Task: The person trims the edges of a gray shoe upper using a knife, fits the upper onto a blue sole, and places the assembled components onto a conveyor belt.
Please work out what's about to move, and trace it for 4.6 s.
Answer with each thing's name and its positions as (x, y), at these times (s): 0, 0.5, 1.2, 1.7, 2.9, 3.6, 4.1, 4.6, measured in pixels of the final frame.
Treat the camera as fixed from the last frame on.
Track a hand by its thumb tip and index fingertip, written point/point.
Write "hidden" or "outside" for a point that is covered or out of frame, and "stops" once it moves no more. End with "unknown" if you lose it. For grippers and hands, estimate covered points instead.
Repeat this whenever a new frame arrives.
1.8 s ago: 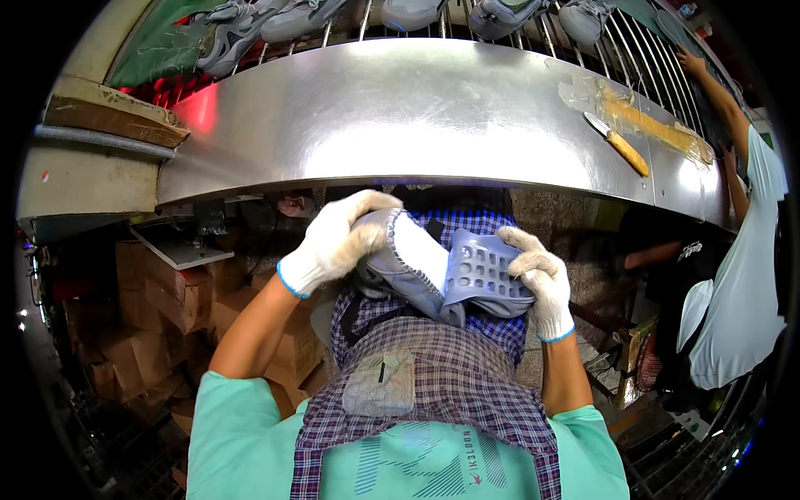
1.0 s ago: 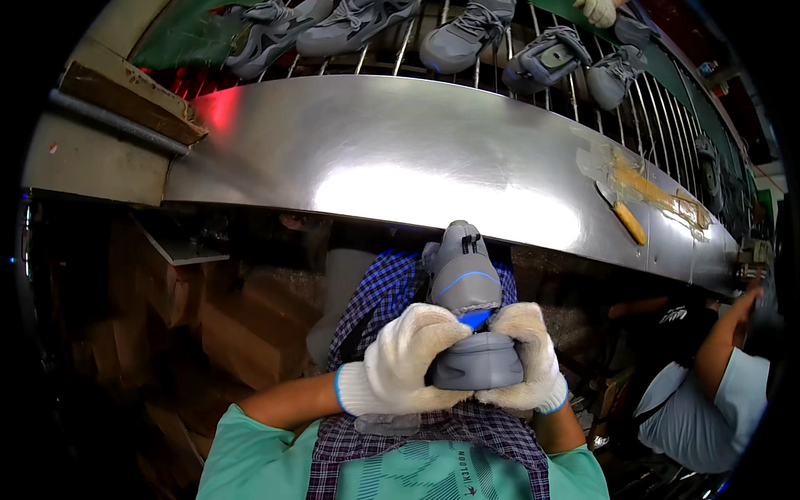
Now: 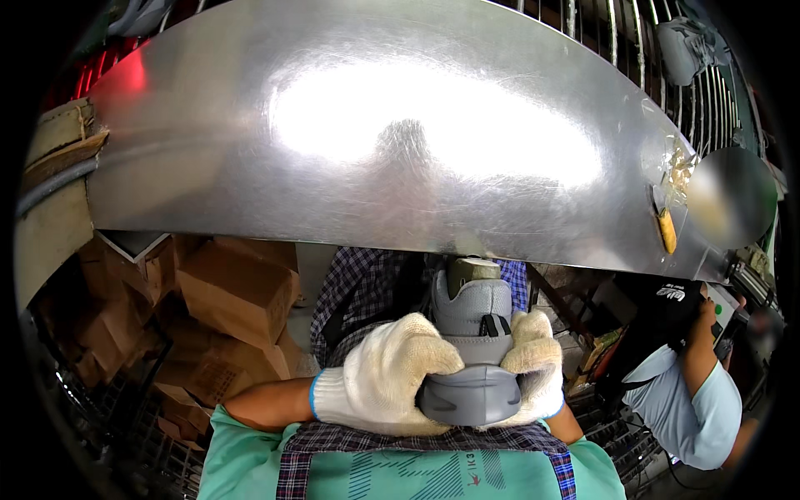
gray sneaker with blue-trimmed sole: (470, 346) (494, 376) (428, 283) (452, 115) (456, 100) stops
yellow-handled knife: (664, 221) (664, 221) (664, 221) (664, 221) hidden hidden hidden (610, 155)
left hand: (459, 410)/(457, 360) (453, 398)/(438, 312) (279, 140)/(348, 137) (393, 206)/(327, 178) (176, 267)/(175, 263) (179, 209)/(181, 201) (171, 190)/(175, 182) (195, 209)/(202, 203)
right hand: (465, 426)/(489, 368) (482, 417)/(469, 304) (455, 262)/(430, 215) (652, 208)/(664, 189) (597, 184)/(627, 148) (630, 164)/(666, 167) (608, 170)/(626, 178) (589, 159)/(612, 158)

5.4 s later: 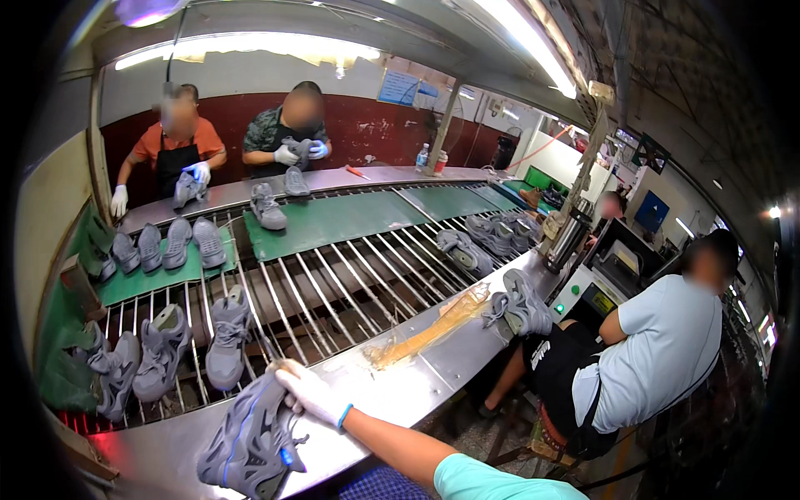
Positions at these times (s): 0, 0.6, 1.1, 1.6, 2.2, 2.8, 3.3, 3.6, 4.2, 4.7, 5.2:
gray sneaker with blue-trimmed sole: (252, 440) (252, 440) (252, 440) (252, 440) (252, 440) (252, 440) (252, 440) (283, 447) (289, 442) (288, 443) (280, 428)
yellow-handled knife: (278, 367) (298, 421) (299, 419) (302, 417) (303, 411) (347, 379) (364, 385) (326, 455) (299, 426) (283, 442) (277, 445)
left hand: outside/(205, 499) (190, 480)/(175, 471) (196, 474)/(179, 468) (196, 475)/(179, 471) (205, 483)/(181, 476) (282, 495)/(236, 483) (281, 491)/(220, 467) (283, 492)/(212, 449) (281, 485)/(244, 421) (273, 478)/(240, 421) (273, 474)/(235, 420)
right hand: (278, 373)/(274, 366) (295, 427)/(294, 414) (296, 426)/(295, 410) (297, 423)/(296, 408) (301, 416)/(298, 406) (340, 387)/(337, 388) (356, 394)/(352, 393) (335, 477)/(331, 455) (294, 434)/(314, 423) (281, 452)/(295, 448) (282, 460)/(292, 444)

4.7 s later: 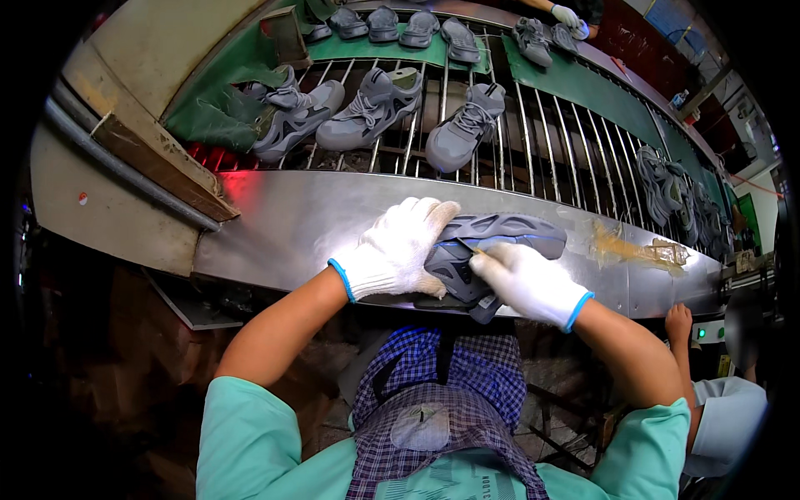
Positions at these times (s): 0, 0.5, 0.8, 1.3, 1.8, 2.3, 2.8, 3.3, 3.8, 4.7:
gray sneaker with blue-trimmed sole: (481, 256) (481, 237) (481, 237) (473, 238) (481, 258) (477, 247) (479, 241) (505, 236) (523, 227) (517, 234)
yellow-handled knife: (479, 252) (470, 252) (458, 252) (454, 297) (553, 259) (520, 245) (527, 244) (520, 261) (525, 266) (516, 260)
left hand: (437, 283)/(451, 207) (439, 279)/(444, 203) (438, 275)/(446, 200) (437, 274)/(443, 201) (521, 260)/(507, 198) (503, 255)/(495, 194) (505, 255)/(498, 194) (523, 256)/(516, 194) (514, 260)/(518, 197) (508, 255)/(507, 204)
right hand: (476, 261)/(484, 265) (470, 269)/(487, 260) (453, 268)/(458, 280) (461, 312)/(477, 300) (543, 265)/(558, 267) (518, 254)/(531, 254) (528, 258)/(537, 259) (519, 272)/(524, 259) (515, 273)/(522, 277) (510, 269)/(517, 252)

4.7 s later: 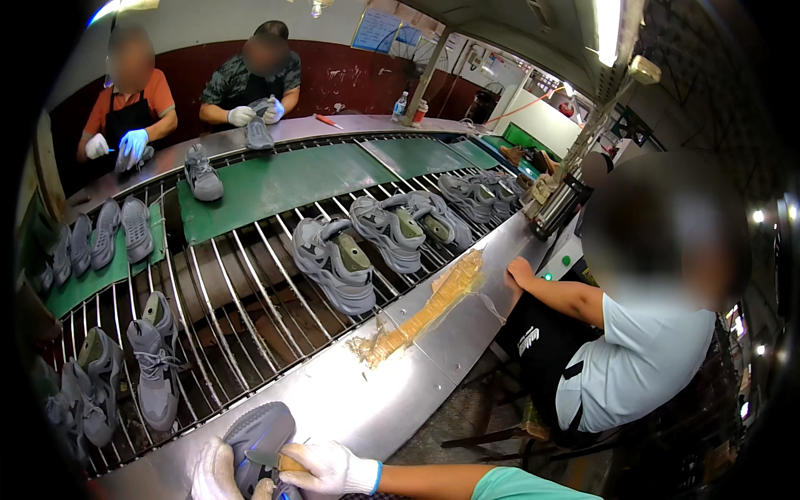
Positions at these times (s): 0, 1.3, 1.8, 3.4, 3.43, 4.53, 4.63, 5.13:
gray sneaker with blue-trimmed sole: (256, 452) (257, 464) (257, 464) (257, 464) (257, 464) (264, 473) (269, 469) (268, 466)
yellow-handled knife: (282, 461) outside outside outside outside (312, 425) (301, 417) (305, 423)
right hand: (282, 476)/(280, 450) outside outside outside outside (316, 439)/(321, 420) (305, 434)/(314, 413) (310, 439)/(326, 421)

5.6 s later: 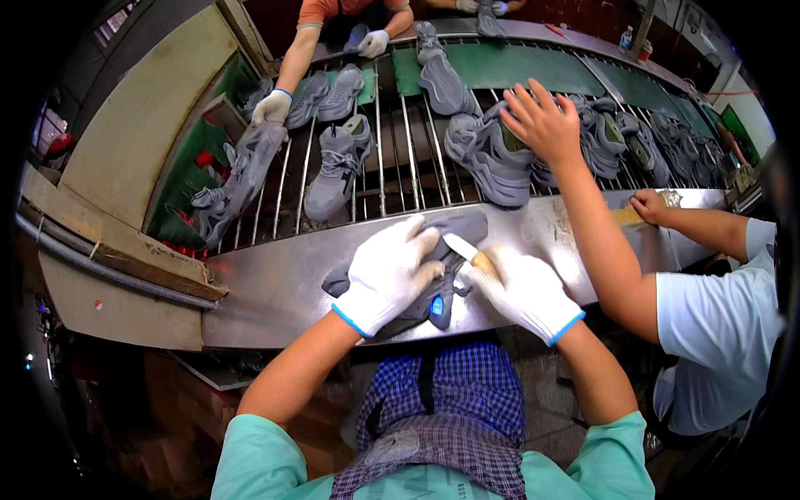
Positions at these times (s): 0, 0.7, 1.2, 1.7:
yellow-handled knife: (474, 255) (458, 258) (478, 235) (470, 262)
left hand: (438, 272)/(432, 233) (450, 261)/(427, 212) (451, 264)/(432, 214) (453, 265)/(437, 218)
right hand: (473, 275)/(488, 263) (457, 269)/(462, 278) (477, 253)/(491, 228) (474, 274)/(479, 265)

